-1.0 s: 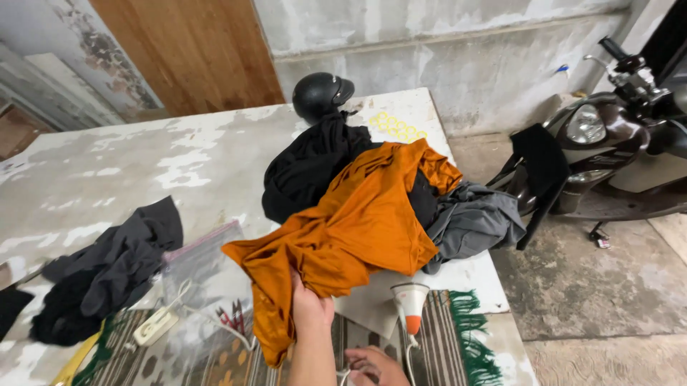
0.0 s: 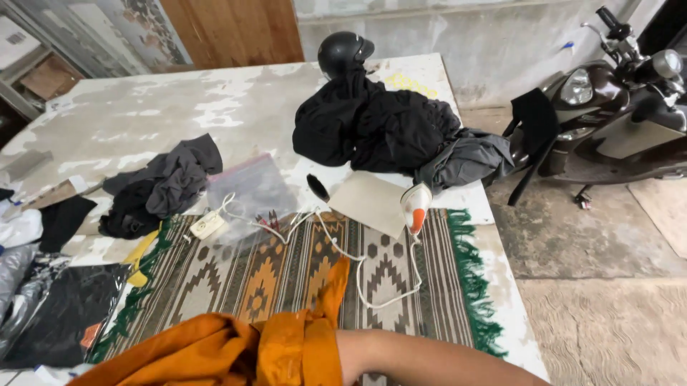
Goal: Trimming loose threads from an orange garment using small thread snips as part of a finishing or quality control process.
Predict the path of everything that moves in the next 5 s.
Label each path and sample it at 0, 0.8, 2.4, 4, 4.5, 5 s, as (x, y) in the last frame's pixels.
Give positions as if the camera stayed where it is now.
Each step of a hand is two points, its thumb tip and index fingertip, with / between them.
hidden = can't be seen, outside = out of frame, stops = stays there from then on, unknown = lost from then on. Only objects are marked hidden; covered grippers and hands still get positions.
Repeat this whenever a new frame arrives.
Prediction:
orange garment: (236, 352) (246, 343) (297, 355) (328, 350) (297, 354) (293, 356)
black and silver thread snips: hidden hidden (356, 360) (356, 362) (344, 341) (348, 331)
left hand: (225, 343)/(242, 347) (136, 325)/(165, 311) outside unknown
right hand: outside/(265, 383) (384, 352)/(381, 354) (337, 374)/(351, 372) (342, 364)/(353, 368) (327, 345)/(337, 354) (335, 346)/(346, 354)

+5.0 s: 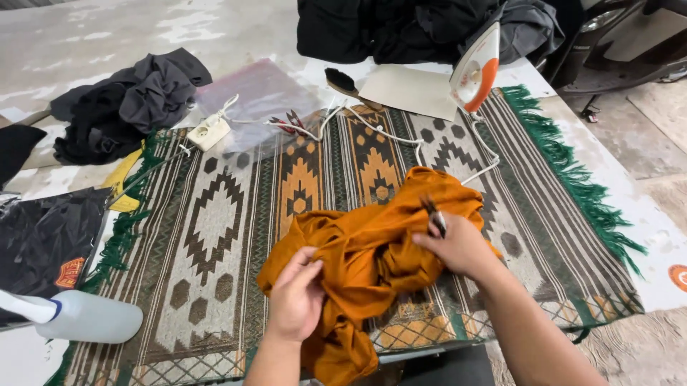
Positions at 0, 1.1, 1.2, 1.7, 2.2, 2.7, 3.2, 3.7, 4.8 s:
orange garment: (367, 257) (348, 245) (339, 242) (340, 257) (343, 245) (345, 255) stops
black and silver thread snips: (435, 218) (403, 273) (423, 262) (438, 266) (437, 240) (435, 232) (445, 254) (435, 255) (449, 247)
left hand: (317, 264)/(323, 254) (297, 224)/(290, 232) (257, 231)/(258, 242) (386, 251)/(396, 268) (326, 256)/(336, 265) (383, 266)/(381, 247) (339, 276)/(350, 290) (384, 279)/(369, 278) (381, 276)/(369, 266)
right hand: (417, 242)/(440, 244) (386, 283)/(396, 278) (397, 257)/(410, 263) (407, 287)/(413, 280) (407, 252)/(430, 258) (404, 245)/(425, 249) (406, 267)/(430, 269) (400, 267)/(429, 272) (415, 261)/(441, 265)

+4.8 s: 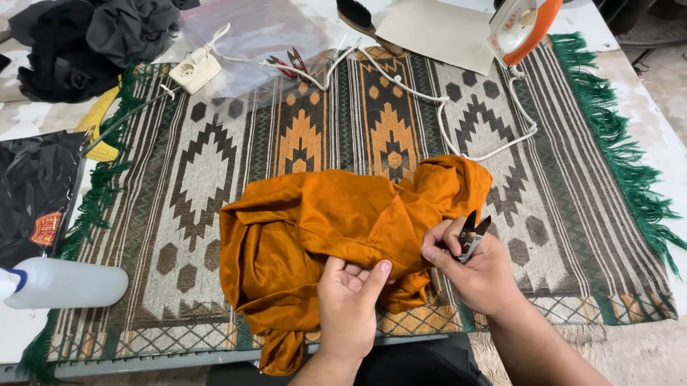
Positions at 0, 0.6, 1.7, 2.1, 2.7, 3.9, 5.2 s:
black and silver thread snips: (470, 237) (455, 246) (475, 229) (429, 280) (432, 286) stops
left hand: (387, 263)/(373, 248) (391, 276)/(374, 264) (367, 265)/(350, 239) (378, 269)/(348, 247) (384, 266)/(383, 249) (393, 279)/(383, 263) (395, 282)/(385, 266)
right hand: (428, 249)/(458, 257) (413, 267)/(451, 266) (448, 240)/(448, 258) (436, 284)/(409, 275) (425, 293)/(416, 274) stops

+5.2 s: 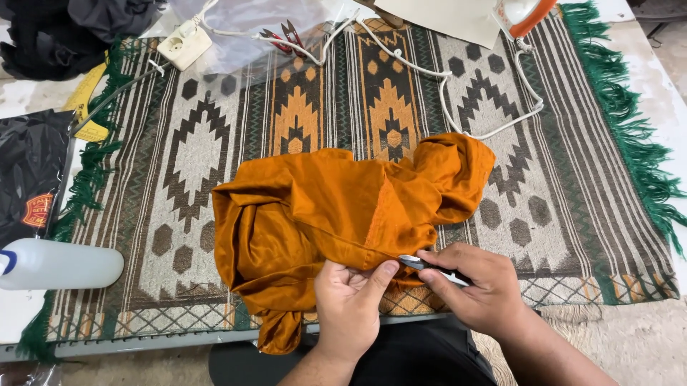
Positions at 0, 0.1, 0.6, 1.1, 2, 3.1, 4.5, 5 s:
black and silver thread snips: (432, 269) (432, 269) (435, 269) (435, 269) (435, 269) (434, 269) (446, 258) (444, 252)
left hand: (393, 262)/(383, 246) (394, 263)/(385, 250) (397, 264)/(386, 250) (397, 265)/(385, 252) (396, 265)/(386, 251) (395, 265)/(384, 254) (392, 265)/(383, 251) (387, 266)/(378, 260)
right hand: (422, 274)/(420, 255) (424, 274)/(422, 255) (424, 274)/(422, 259) (424, 273)/(420, 257) (424, 274)/(422, 259) (423, 274)/(420, 256) (417, 272)/(418, 240) (420, 251)/(418, 255)

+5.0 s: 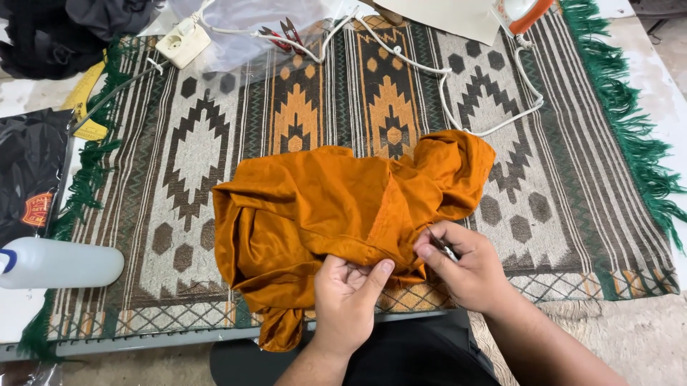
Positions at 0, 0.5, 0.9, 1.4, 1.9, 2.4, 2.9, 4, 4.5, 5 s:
orange garment: (343, 214) (344, 217) (349, 219) (335, 215) (338, 215) (342, 225) (341, 226) (340, 228) (341, 223) (326, 222)
black and silver thread snips: (444, 249) (437, 253) (458, 263) (469, 271) (412, 256) (421, 258) (404, 264) (399, 278) (436, 223) (438, 227)
left hand: (388, 263)/(378, 257) (384, 268)/(375, 261) (391, 270)/(382, 256) (356, 262)/(332, 220) (311, 278)/(309, 251) (317, 293)/(317, 254) (336, 310)/(331, 311) (344, 298)/(337, 275) (298, 291)/(285, 269) (245, 267)/(196, 238)
right hand: (420, 248)/(419, 252) (407, 256)/(406, 247) (435, 265)/(431, 273) (442, 278)/(436, 237) (389, 261)/(386, 254) (404, 258)/(401, 251) (370, 285)/(385, 277) (368, 284)/(371, 270) (409, 226)/(418, 226) (418, 231)/(418, 225)

